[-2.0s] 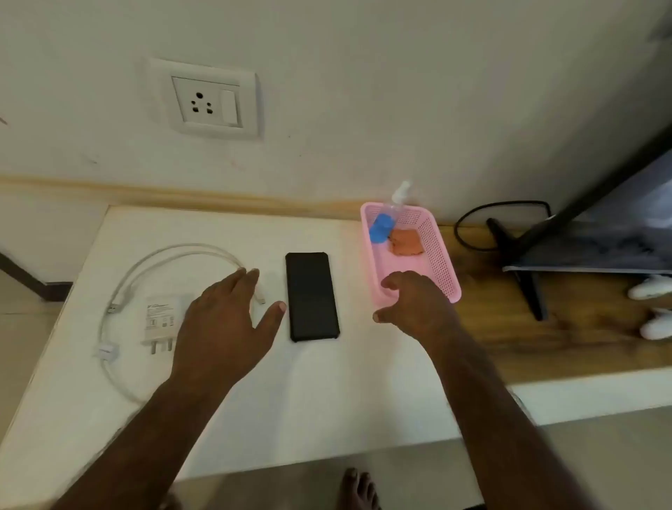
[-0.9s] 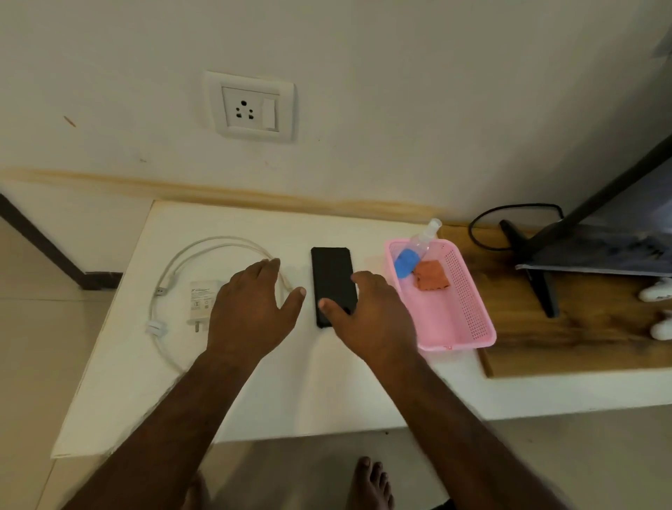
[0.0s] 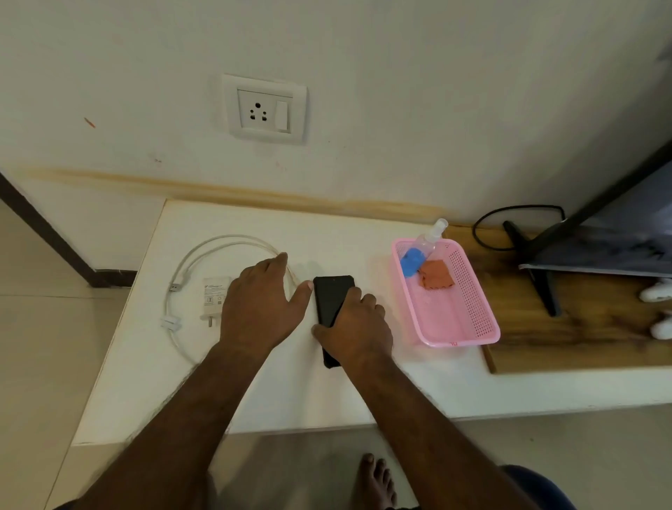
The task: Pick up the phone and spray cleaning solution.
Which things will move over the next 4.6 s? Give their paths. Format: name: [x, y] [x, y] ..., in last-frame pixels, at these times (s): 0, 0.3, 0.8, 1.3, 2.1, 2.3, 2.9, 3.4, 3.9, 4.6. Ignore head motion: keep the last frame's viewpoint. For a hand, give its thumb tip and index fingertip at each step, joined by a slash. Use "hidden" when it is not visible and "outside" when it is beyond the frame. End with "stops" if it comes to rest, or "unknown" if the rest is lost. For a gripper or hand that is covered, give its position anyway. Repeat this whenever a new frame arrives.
clear spray bottle with blue liquid: [422, 249] [422, 249] [422, 249] [441, 218] [329, 268] [331, 275] [324, 285] [305, 266] [306, 267] [318, 260]
small clear bottle cap: [440, 226] [440, 226] [439, 227] [460, 190] [354, 233] [355, 240] [380, 226] [410, 251] hidden hidden
left hand: [306, 281]/[278, 256] [303, 283]/[275, 258] [321, 290]/[298, 260] [334, 280]/[305, 256] [341, 287]/[315, 267] [340, 294]/[315, 271] [333, 301]/[317, 278] [320, 280]/[295, 265] [323, 283]/[296, 269] [337, 279]/[318, 259]
right hand: [313, 324]/[351, 292] [388, 267]/[407, 273] [409, 248]/[428, 238] [426, 215]/[447, 207] [339, 239]/[346, 227] [343, 239]/[343, 239] [371, 223]/[364, 218] [403, 251]/[402, 238] [426, 301]/[422, 288] [340, 265]/[346, 251]

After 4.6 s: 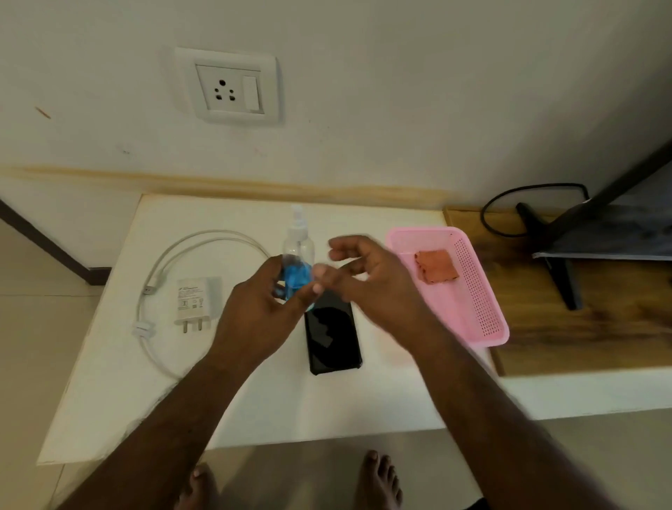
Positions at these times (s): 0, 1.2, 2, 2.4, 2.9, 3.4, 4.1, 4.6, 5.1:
black smartphone: [332, 328] [336, 316] [312, 286] [289, 267] [267, 254] [267, 255] [281, 263] [281, 262] [252, 248]
clear spray bottle with blue liquid: [297, 259] [368, 309] [360, 289] [346, 282] [358, 278] [363, 266] [361, 267] [368, 263] [347, 278]
left hand: [315, 280]/[297, 257] [332, 310]/[313, 307] [279, 262]/[319, 272] [262, 243]/[311, 247] [241, 231]/[287, 232] [248, 230]/[290, 233] [264, 235]/[309, 246] [260, 237]/[306, 246] [223, 227]/[273, 228]
right hand: [315, 266]/[327, 247] [335, 290]/[355, 299] [332, 255]/[339, 262] [327, 255]/[322, 248] [342, 239]/[360, 198] [331, 258]/[363, 197] [336, 269]/[348, 203] [340, 256]/[363, 198] [320, 285]/[325, 217]

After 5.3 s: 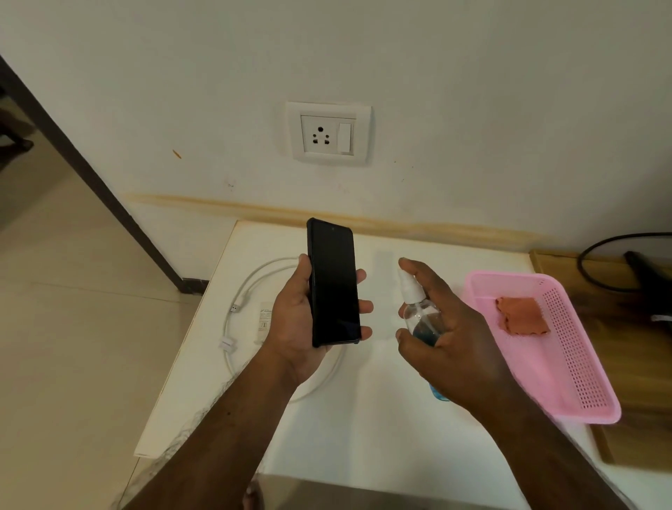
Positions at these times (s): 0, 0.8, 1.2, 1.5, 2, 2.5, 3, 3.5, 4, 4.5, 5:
black smartphone: [334, 283] [340, 285] [340, 283] [340, 284] [340, 285] [342, 288] [346, 294] stops
clear spray bottle with blue liquid: [425, 328] [441, 308] [437, 319] [436, 319] [436, 320] [454, 321] [446, 318] [468, 312] [461, 303] [450, 317] [455, 320]
left hand: [308, 260]/[351, 262] [317, 261]/[355, 265] [351, 271]/[351, 273] [349, 270]/[349, 274] [318, 260]/[350, 260] [324, 260]/[362, 265] [329, 263]/[367, 271] [335, 264]/[379, 275] [324, 264]/[369, 266] [324, 267]/[376, 266] [325, 269]/[376, 269]
right hand: [393, 334]/[402, 272] [418, 302]/[443, 266] [413, 320]/[436, 290] [411, 320]/[437, 279] [431, 293]/[465, 245] [444, 294]/[455, 251] [410, 305]/[435, 255] [439, 293]/[466, 253] [445, 293]/[466, 267] [428, 312]/[457, 270] [561, 273]/[558, 275]

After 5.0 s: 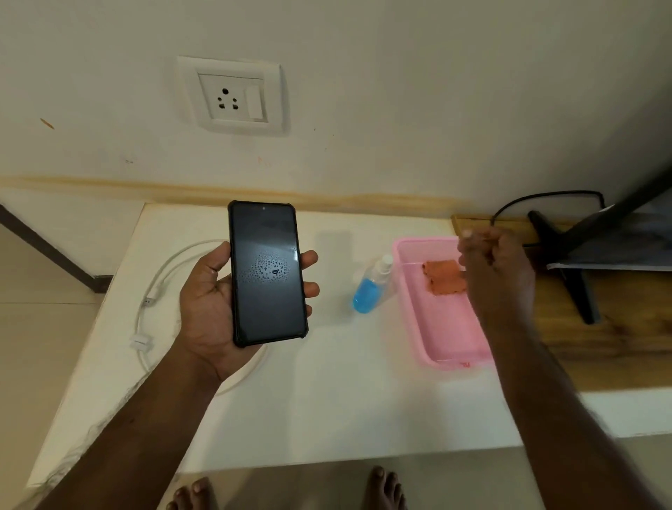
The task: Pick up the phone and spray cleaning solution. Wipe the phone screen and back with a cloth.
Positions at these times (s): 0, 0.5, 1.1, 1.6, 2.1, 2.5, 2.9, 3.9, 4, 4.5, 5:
black smartphone: [268, 273] [273, 276] [273, 277] [276, 278] [285, 286] [279, 310] [285, 287] [283, 289] [283, 289] [279, 286] [285, 288]
orange cloth: [444, 277] [439, 270] [466, 247] [439, 211] [318, 215] [271, 218] [312, 219] [312, 222] [313, 225] stops
left hand: [240, 247]/[298, 242] [246, 249]/[302, 246] [249, 249]/[302, 245] [251, 248]/[307, 246] [249, 244]/[317, 254] [263, 255]/[314, 257] [254, 246]/[311, 256] [256, 249]/[316, 262] [254, 247]/[314, 260] [251, 244]/[309, 254] [258, 246]/[318, 262]
right hand: [471, 232]/[470, 235] [431, 284]/[432, 276] [471, 238]/[472, 235] [445, 192]/[428, 193] [328, 210]/[321, 202] [276, 237]/[262, 216] [323, 232]/[308, 209] [326, 244]/[310, 221] [327, 244]/[314, 223] [323, 251]/[308, 230] [326, 247]/[308, 224]

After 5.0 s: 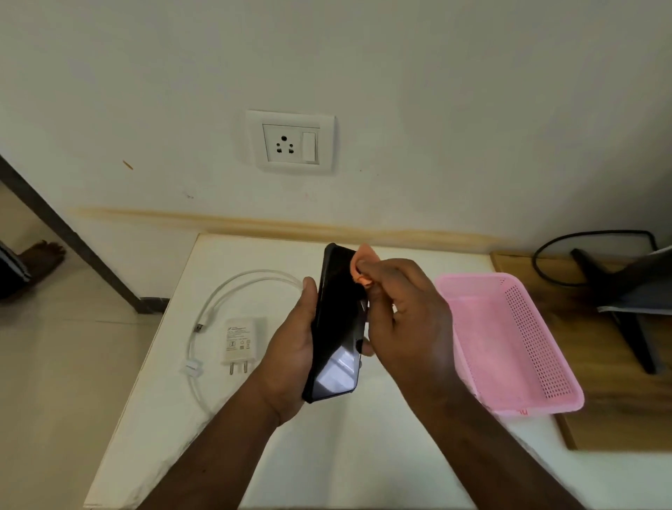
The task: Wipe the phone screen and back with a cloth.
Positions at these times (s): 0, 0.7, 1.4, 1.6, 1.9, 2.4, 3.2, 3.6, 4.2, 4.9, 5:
black smartphone: [337, 323] [327, 321] [321, 326] [333, 326] [334, 325] [333, 323] [322, 315] [340, 325] [341, 328] [320, 317] [312, 309]
orange cloth: [363, 265] [341, 283] [322, 290] [340, 278] [365, 274] [368, 269] [340, 288] [360, 270] [350, 274] [324, 299] [304, 318]
left hand: [314, 282]/[368, 298] [305, 279]/[365, 288] [310, 281]/[359, 290] [321, 285]/[368, 294] [319, 286]/[374, 306] [312, 284]/[366, 298] [294, 281]/[344, 281] [320, 290]/[369, 292] [310, 288]/[367, 298] [292, 280]/[342, 288] [280, 274]/[336, 286]
right hand: [378, 284]/[361, 261] [357, 300]/[344, 279] [323, 307]/[322, 289] [351, 293]/[341, 272] [374, 288]/[364, 267] [379, 284]/[367, 263] [357, 301]/[339, 285] [371, 285]/[357, 265] [364, 290]/[350, 268] [339, 311]/[322, 295] [318, 326]/[302, 310]

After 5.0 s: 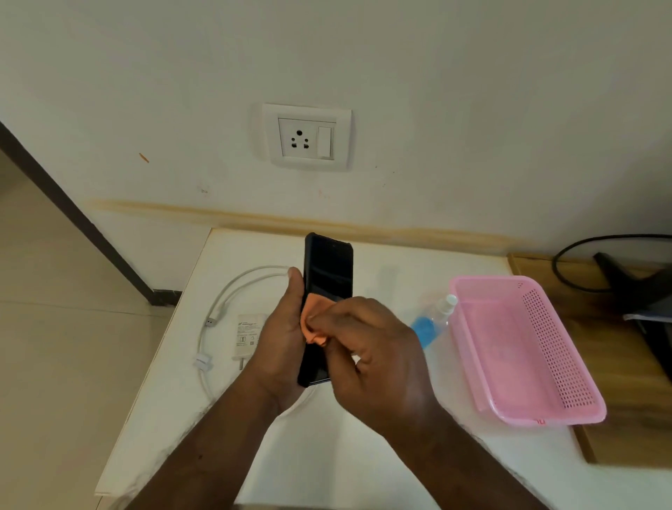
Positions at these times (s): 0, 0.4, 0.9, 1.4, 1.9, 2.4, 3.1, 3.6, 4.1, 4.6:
black smartphone: [324, 308] [329, 309] [330, 308] [328, 309] [324, 305] [337, 316] [330, 313] [326, 309] [322, 306] [311, 299]
orange cloth: [316, 318] [348, 294] [355, 291] [350, 295] [345, 299] [328, 302] [317, 314] [339, 306] stops
left hand: [293, 272]/[349, 286] [297, 274]/[354, 284] [296, 272]/[355, 278] [294, 273]/[353, 282] [287, 271]/[345, 279] [301, 279]/[360, 292] [299, 278]/[351, 291] [293, 276]/[350, 286] [287, 276]/[342, 281] [272, 269]/[332, 272]
right hand: [331, 326]/[314, 310] [359, 306]/[348, 293] [365, 306]/[353, 292] [360, 312]/[350, 296] [355, 315]/[344, 299] [340, 314]/[323, 298] [325, 326]/[312, 309] [346, 321]/[335, 307] [348, 319]/[339, 303] [345, 327]/[335, 310]

